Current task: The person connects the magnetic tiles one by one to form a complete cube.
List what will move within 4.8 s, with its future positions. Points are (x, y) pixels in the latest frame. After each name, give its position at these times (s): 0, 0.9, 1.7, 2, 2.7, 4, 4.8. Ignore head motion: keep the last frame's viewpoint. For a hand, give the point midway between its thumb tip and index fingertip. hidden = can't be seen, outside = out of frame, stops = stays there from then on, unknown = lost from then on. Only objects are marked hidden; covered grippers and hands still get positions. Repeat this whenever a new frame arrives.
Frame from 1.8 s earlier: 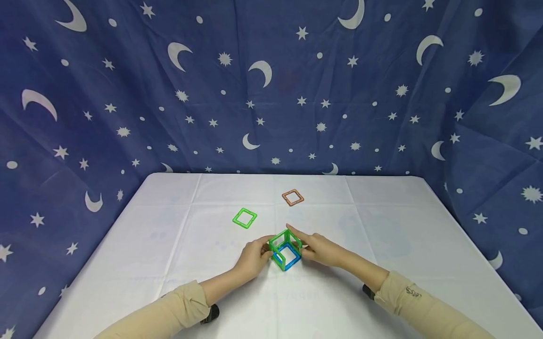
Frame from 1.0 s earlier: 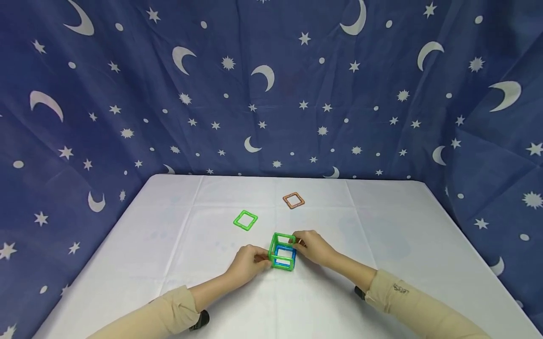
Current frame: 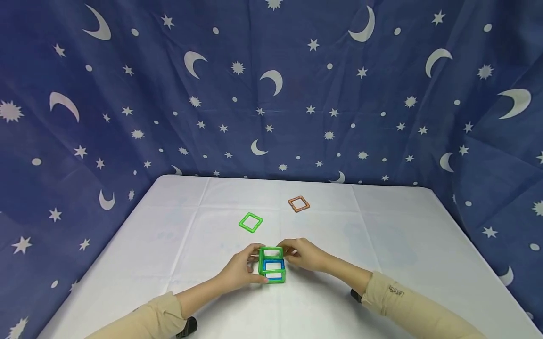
green and blue magnetic tile cube: (272, 265) (270, 265) (270, 265) (271, 265) (270, 264) (275, 255) (282, 253)
green square magnetic tile: (250, 222) (250, 222) (250, 223) (250, 224) (254, 225) (284, 226) (299, 232)
left hand: (267, 263) (263, 266) (262, 267) (264, 268) (263, 266) (267, 257) (273, 254)
right hand: (279, 254) (267, 233) (248, 224) (247, 226) (252, 227) (278, 226) (296, 228)

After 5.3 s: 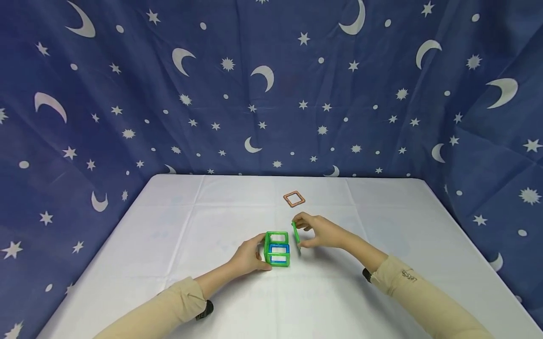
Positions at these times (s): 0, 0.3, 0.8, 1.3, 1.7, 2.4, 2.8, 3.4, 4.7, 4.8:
green square magnetic tile: (296, 235) (297, 238) (293, 245) stops
left hand: (269, 250) (270, 250) (271, 250) (272, 250) (272, 244) (271, 247) (271, 249) (274, 251) (273, 243) (272, 240)
right hand: (294, 233) (294, 237) (291, 243) (289, 245) (289, 246) (288, 246) (287, 248) (287, 251) (288, 258) (286, 258)

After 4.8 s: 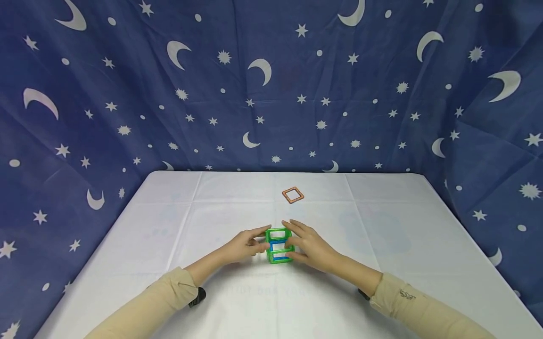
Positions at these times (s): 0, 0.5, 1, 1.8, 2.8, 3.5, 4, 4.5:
left hand: (270, 237) (271, 235) (272, 235) (271, 247) stops
right hand: (285, 255) (278, 255) (278, 254) (284, 241) (287, 246) (286, 246) (286, 245) (291, 241)

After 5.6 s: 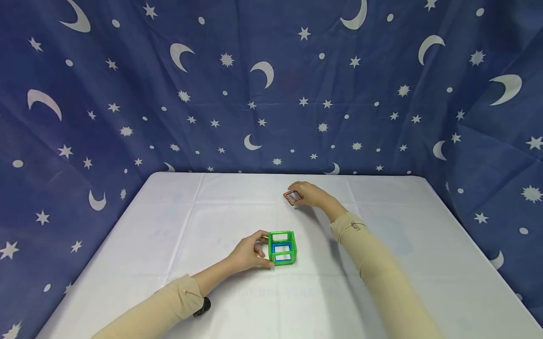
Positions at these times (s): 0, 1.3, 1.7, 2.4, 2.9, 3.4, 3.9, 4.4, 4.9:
orange square magnetic tile: (294, 197) (297, 200) (300, 201) (301, 207) (306, 211) (302, 215) (289, 231) stops
left hand: (272, 249) (271, 247) (272, 246) (277, 245) (279, 244) (281, 244) (280, 243) (281, 243) (280, 237)
right hand: (291, 197) (296, 200) (299, 202) (298, 208) (303, 212) (299, 217) (287, 234) (287, 239) (295, 231)

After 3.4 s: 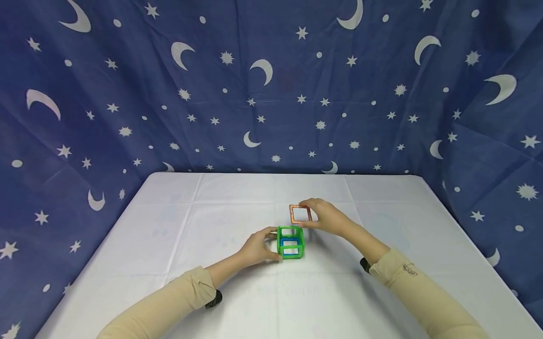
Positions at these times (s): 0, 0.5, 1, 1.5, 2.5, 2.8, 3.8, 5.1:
orange square magnetic tile: (300, 214) (288, 231) (288, 235) stops
right hand: (298, 216) (286, 234) (286, 239) (294, 230) (298, 240) stops

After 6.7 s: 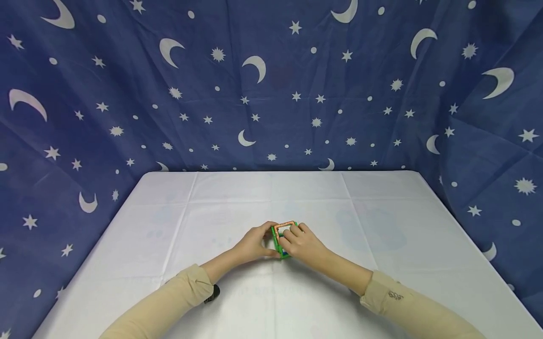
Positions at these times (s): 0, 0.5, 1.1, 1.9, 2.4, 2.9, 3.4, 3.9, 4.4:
left hand: (280, 241) (275, 247) (279, 249) (280, 251) (278, 248) (277, 244) (276, 245) (280, 240) (274, 231)
right hand: (286, 242) (301, 245) (300, 260) (299, 257) (298, 257) (296, 251) (295, 252) (293, 240) (296, 236)

